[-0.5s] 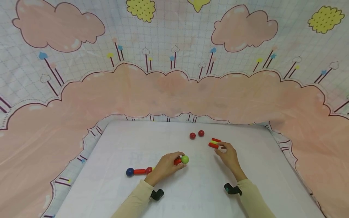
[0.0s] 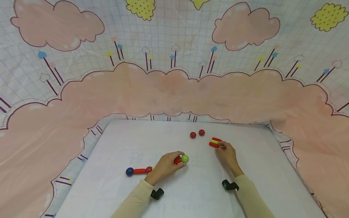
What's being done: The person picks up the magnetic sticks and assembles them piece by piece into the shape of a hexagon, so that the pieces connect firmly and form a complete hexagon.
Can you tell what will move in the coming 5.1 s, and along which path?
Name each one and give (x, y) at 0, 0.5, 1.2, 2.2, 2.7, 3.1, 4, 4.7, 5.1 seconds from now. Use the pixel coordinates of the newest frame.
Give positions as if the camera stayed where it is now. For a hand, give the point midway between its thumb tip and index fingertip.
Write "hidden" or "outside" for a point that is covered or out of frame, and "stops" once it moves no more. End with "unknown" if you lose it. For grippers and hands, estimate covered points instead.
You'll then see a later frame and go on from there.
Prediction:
red magnetic stick: (214, 145) (213, 145) (212, 144) (204, 148) (200, 152) (198, 154) (193, 158) (189, 157) (190, 158)
right hand: (214, 146) (213, 146) (212, 146) (204, 149) (200, 152) (197, 153) (193, 156) (190, 153) (196, 142)

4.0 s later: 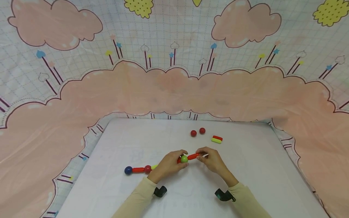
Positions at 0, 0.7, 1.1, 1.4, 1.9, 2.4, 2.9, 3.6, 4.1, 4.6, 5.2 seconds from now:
red magnetic ball: (202, 131) (202, 131) (202, 131) (202, 131) (202, 131) (202, 131) (202, 131) (205, 130) (204, 134) (201, 140) (198, 148)
right hand: (193, 155) (190, 152) (197, 140) (201, 134) (200, 128) (198, 129) (199, 130) (202, 129) (201, 133) (198, 139) (196, 147)

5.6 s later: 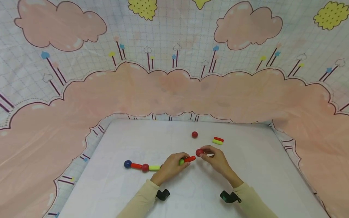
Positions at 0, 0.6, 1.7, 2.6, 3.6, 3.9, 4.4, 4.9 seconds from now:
red magnetic ball: (199, 153) (197, 156) (195, 158) stops
right hand: (196, 152) (194, 155) (212, 144) (218, 143) (216, 145) stops

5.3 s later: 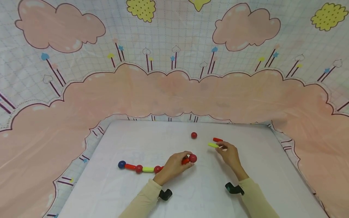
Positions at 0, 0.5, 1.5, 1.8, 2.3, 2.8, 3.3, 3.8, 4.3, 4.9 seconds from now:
magnetic ball-and-stick chain with blue end ball: (148, 170) (148, 170) (148, 170) (148, 170) (145, 170) (144, 170) (144, 170) (148, 168) (155, 167) (159, 163)
red magnetic stick: (185, 161) (185, 161) (186, 161) (186, 161) (185, 162) (185, 161) (185, 161) (185, 160) (189, 156) (193, 154)
red magnetic ball: (193, 159) (193, 158) (193, 158) (193, 158) (191, 159) (189, 159) (189, 159) (192, 156) (198, 152) (201, 150)
yellow magnetic stick: (214, 145) (210, 147) (203, 155) (203, 155) (200, 156) (198, 157) (198, 157) (202, 153) (206, 149) (209, 147)
left hand: (189, 160) (189, 160) (190, 160) (190, 159) (192, 159) (191, 159) (191, 159) (178, 156) (160, 157) (155, 163)
right hand: (213, 146) (210, 148) (202, 154) (201, 155) (199, 156) (198, 153) (196, 155) (199, 152) (204, 147) (208, 145)

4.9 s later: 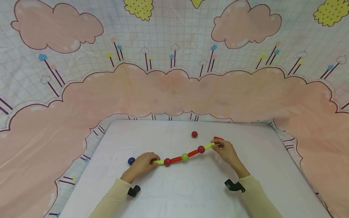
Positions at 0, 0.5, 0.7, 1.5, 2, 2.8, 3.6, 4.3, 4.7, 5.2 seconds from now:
magnetic ball-and-stick chain with blue end ball: (159, 162) (161, 152) (160, 152) (160, 151) (159, 152) (159, 150) (160, 149) (159, 155) (157, 156) (157, 161)
red magnetic stick: (193, 153) (194, 149) (194, 149) (193, 149) (193, 150) (190, 148) (190, 147) (189, 148) (186, 148) (181, 146)
red magnetic ball: (201, 150) (202, 148) (202, 147) (202, 149) (201, 149) (199, 148) (198, 148) (197, 148) (195, 149) (189, 147)
yellow magnetic stick: (209, 146) (211, 145) (210, 146) (210, 148) (210, 148) (207, 148) (206, 148) (205, 148) (203, 149) (197, 149)
left hand: (155, 162) (157, 153) (155, 154) (149, 153) (150, 155) (153, 155) (155, 153) (162, 148) (164, 149) (159, 151)
right hand: (208, 144) (209, 144) (209, 144) (209, 147) (208, 148) (206, 147) (205, 148) (204, 148) (202, 149) (196, 148)

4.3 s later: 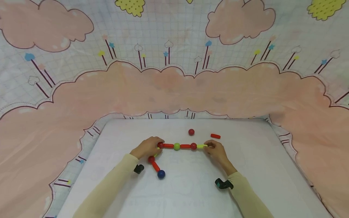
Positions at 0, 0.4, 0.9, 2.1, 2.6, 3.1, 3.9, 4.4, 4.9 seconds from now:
magnetic ball-and-stick chain with blue end ball: (156, 154) (154, 155) (154, 160) (156, 165) (157, 165) stops
red magnetic stick: (185, 146) (183, 147) (178, 145) (174, 146) (175, 145) (174, 146) hidden hidden hidden
red magnetic ball: (194, 146) (191, 147) (186, 145) (182, 145) stops
yellow magnetic stick: (202, 146) (200, 147) (194, 147) (190, 145) stops
left hand: (159, 147) (160, 148) (156, 150) (156, 155) (156, 156) (156, 154) (184, 146) (183, 148) (184, 149)
right hand: (201, 146) (199, 147) (192, 146) (189, 145) (189, 146) (188, 147) (189, 147) (193, 140) (189, 132)

